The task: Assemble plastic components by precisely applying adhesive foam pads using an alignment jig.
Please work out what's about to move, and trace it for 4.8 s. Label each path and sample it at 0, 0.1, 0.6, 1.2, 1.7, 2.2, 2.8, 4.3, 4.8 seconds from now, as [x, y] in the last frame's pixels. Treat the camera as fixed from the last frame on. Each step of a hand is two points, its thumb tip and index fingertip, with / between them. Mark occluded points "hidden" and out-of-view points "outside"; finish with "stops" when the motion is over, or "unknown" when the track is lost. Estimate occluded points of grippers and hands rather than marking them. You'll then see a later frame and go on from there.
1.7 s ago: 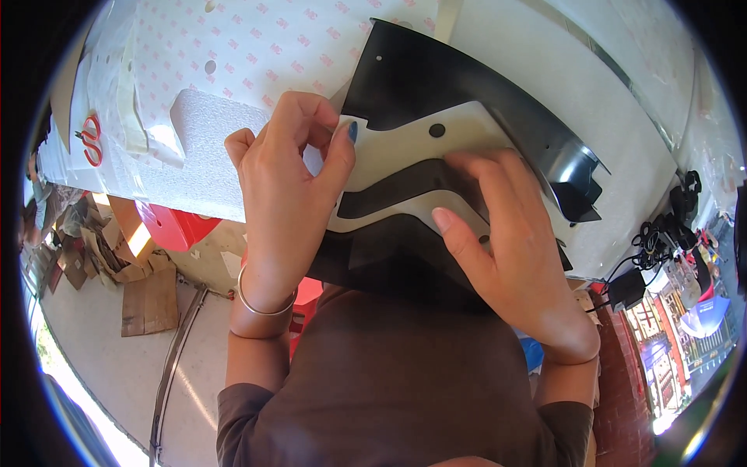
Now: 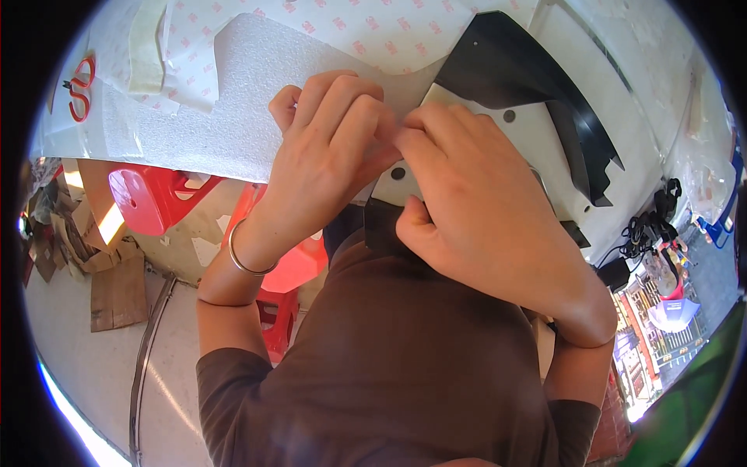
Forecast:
black plastic component with two foam pads: [496, 158] [482, 156] [480, 140] outside hidden hidden hidden hidden hidden
black plastic component with flaps: hidden hidden hidden hidden hidden hidden hidden [559, 353] [655, 192]
left hand: [392, 148]/[381, 132] [387, 152]/[403, 117] [392, 140]/[438, 76] [282, 129]/[274, 85] [319, 147]/[296, 111] [326, 164]/[302, 128] [542, 251]/[558, 205] [608, 431]/[664, 392] unknown
right hand: [422, 197]/[409, 150] [440, 187]/[436, 124] [574, 228]/[576, 210] [673, 154]/[689, 134] unknown

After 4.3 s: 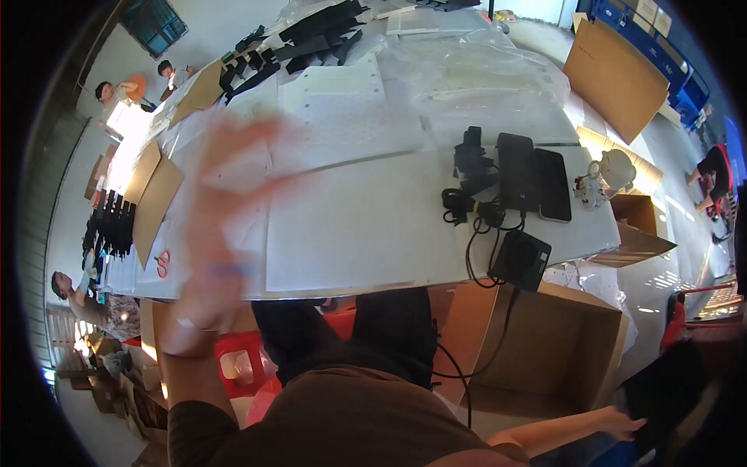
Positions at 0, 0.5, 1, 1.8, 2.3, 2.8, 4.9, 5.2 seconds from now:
black plastic component with flaps: [663, 395] [350, 174] [330, 244] [334, 259] stops
long white zigzag foam pad: [216, 160] [216, 160] [216, 160] [216, 160] [238, 160] [226, 145] [226, 221] [227, 222]
pink-printed backing sheet: [228, 204] [228, 204] [228, 204] [228, 204] [246, 215] [231, 207] [204, 195] [204, 195]
left hand: [244, 293]/[286, 169] [74, 343]/[55, 313] [141, 269]/[135, 255] [190, 222]/[192, 220] [200, 184]/[204, 181] [187, 184]/[193, 174] [256, 219]/[247, 195] [262, 224]/[267, 217]
right hand: [637, 422]/[634, 436] [384, 245]/[352, 187] [396, 240]/[361, 227] [290, 153]/[297, 151] [201, 178]/[206, 174] [194, 169]/[200, 167] [297, 180]/[304, 182] [343, 198]/[343, 191]

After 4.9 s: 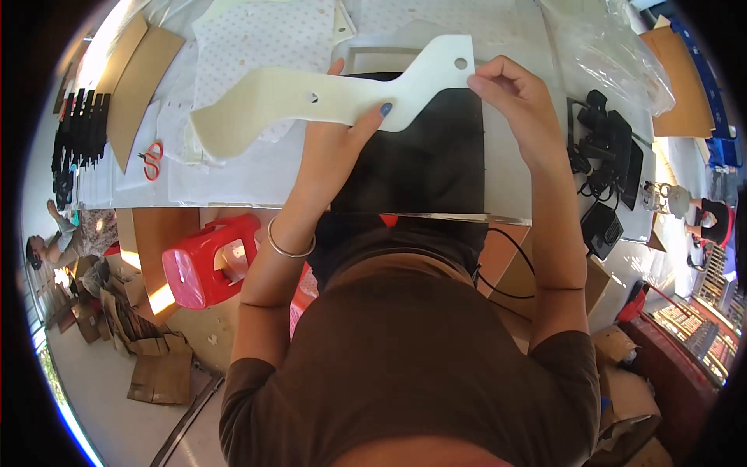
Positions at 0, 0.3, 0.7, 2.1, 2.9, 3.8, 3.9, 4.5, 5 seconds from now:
black plastic component with flaps: [411, 158] [411, 158] [398, 189] [407, 203] [392, 199] stops
long white zigzag foam pad: [321, 98] [325, 95] [330, 116] [389, 147] [385, 156] [394, 164] [394, 164] [389, 165] [397, 165]
left hand: [375, 105]/[357, 65] [377, 113]/[375, 102] [369, 148]/[369, 139] [402, 178]/[399, 174] [376, 185]/[373, 172] [392, 187]/[392, 171] [393, 187]/[392, 171] [393, 185]/[391, 170] [392, 186]/[394, 178]
right hand: [472, 81]/[469, 83] [488, 113]/[485, 103] [470, 159]/[463, 147] [470, 157]/[476, 153] [473, 161]/[478, 157] stops

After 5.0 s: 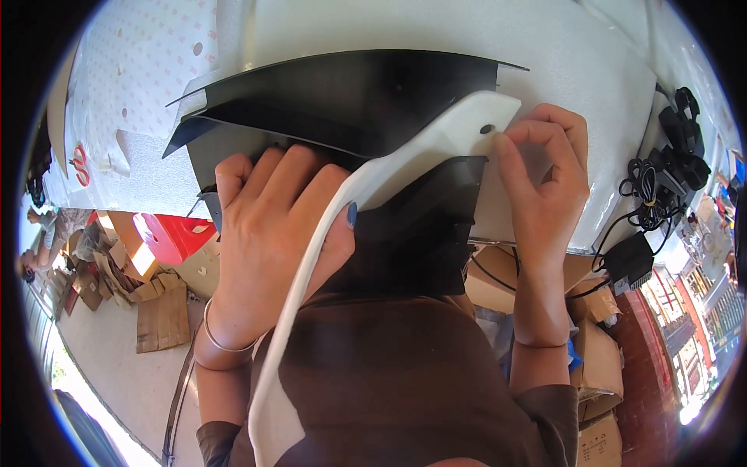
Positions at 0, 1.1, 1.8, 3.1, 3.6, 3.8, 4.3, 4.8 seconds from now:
black plastic component with flaps: [362, 173] [366, 170] [369, 170] [355, 177] [347, 178] [351, 179] [324, 189] [293, 190]
long white zigzag foam pad: [321, 228] [342, 232] [342, 231] [344, 204] [362, 195] [298, 172] [265, 162] [269, 159]
left hand: [337, 205]/[339, 193] [342, 211]/[354, 172] [340, 208]/[352, 168] [347, 195]/[345, 167] [348, 188]/[337, 146] [322, 216]/[284, 174] [146, 191]/[148, 194] [176, 172]/[172, 174]
right hand: [496, 146]/[508, 139] [496, 148]/[507, 141] [499, 146]/[506, 141] [466, 148]/[461, 128] [423, 191]/[423, 150] [423, 187]/[424, 149] [387, 222]/[394, 177] [355, 228]/[346, 177]

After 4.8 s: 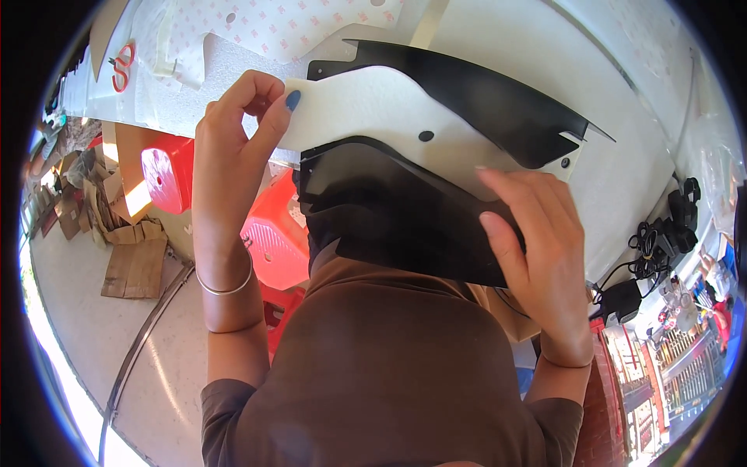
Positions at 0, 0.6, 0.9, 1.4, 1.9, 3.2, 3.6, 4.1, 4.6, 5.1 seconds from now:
black plastic component with flaps: [432, 169] [421, 166] [423, 166] [423, 165] [422, 163] [431, 168] [420, 160] [413, 144] [430, 163] [455, 172]
long white zigzag foam pad: [426, 134] [419, 128] [420, 129] [420, 129] [417, 130] [433, 133] [390, 114] [418, 109] [440, 128] [466, 156]
left hand: [288, 103]/[279, 103] [295, 115]/[284, 118] [300, 114]/[288, 117] [302, 112]/[288, 118] [308, 120]/[290, 122] [339, 170]/[357, 121] [320, 160]/[312, 149] [324, 154]/[296, 116] [309, 148]/[315, 99] [408, 159]/[402, 149]
right hand: [477, 219]/[490, 176] [420, 201]/[429, 141] [419, 195]/[428, 138] [417, 192]/[429, 136] [420, 192]/[428, 136] [466, 226]/[498, 169] [348, 167]/[385, 95] [310, 176]/[311, 134] [501, 184]/[511, 156] [652, 252]/[636, 255]

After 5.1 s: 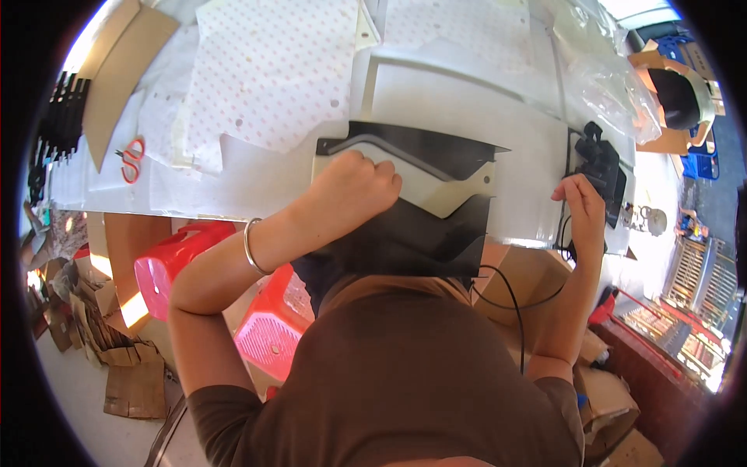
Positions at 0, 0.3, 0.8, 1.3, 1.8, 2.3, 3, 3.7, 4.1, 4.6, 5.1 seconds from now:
black plastic component with flaps: [409, 201] [390, 157] [386, 167] [398, 174] stops
long white zigzag foam pad: [411, 184] [372, 193] [395, 193] [417, 191] stops
pink-printed backing sheet: [278, 72] [278, 72] [278, 72] [278, 72] [171, 117] [231, 307] hidden hidden hidden hidden hidden
full sheet of cream foam pads: hidden hidden hidden [275, 39] [275, 39] [275, 39] [275, 39] [291, 2] [265, 39] [295, 52] [249, 66]
backing sheet with a few foam pads: [455, 26] [455, 26] [455, 26] [455, 26] [455, 26] [455, 26] [455, 26] [466, 8] outside [463, 1] [351, 9]
left hand: [376, 197]/[370, 189] [394, 168]/[361, 182] [348, 134]/[348, 127] [233, 80]/[216, 78] [123, 137]/[121, 135] [204, 283]/[202, 285] [222, 264]/[217, 267] [340, 49]/[355, 27] [405, 6]/outside [324, 7]/outside [287, 16]/[284, 29]
right hand: [569, 182]/[561, 193] [553, 178]/[531, 167] [472, 172]/[475, 157] [410, 21]/[414, 25] [395, 0]/[396, 5] outside [515, 14]/[511, 17] outside outside outside outside

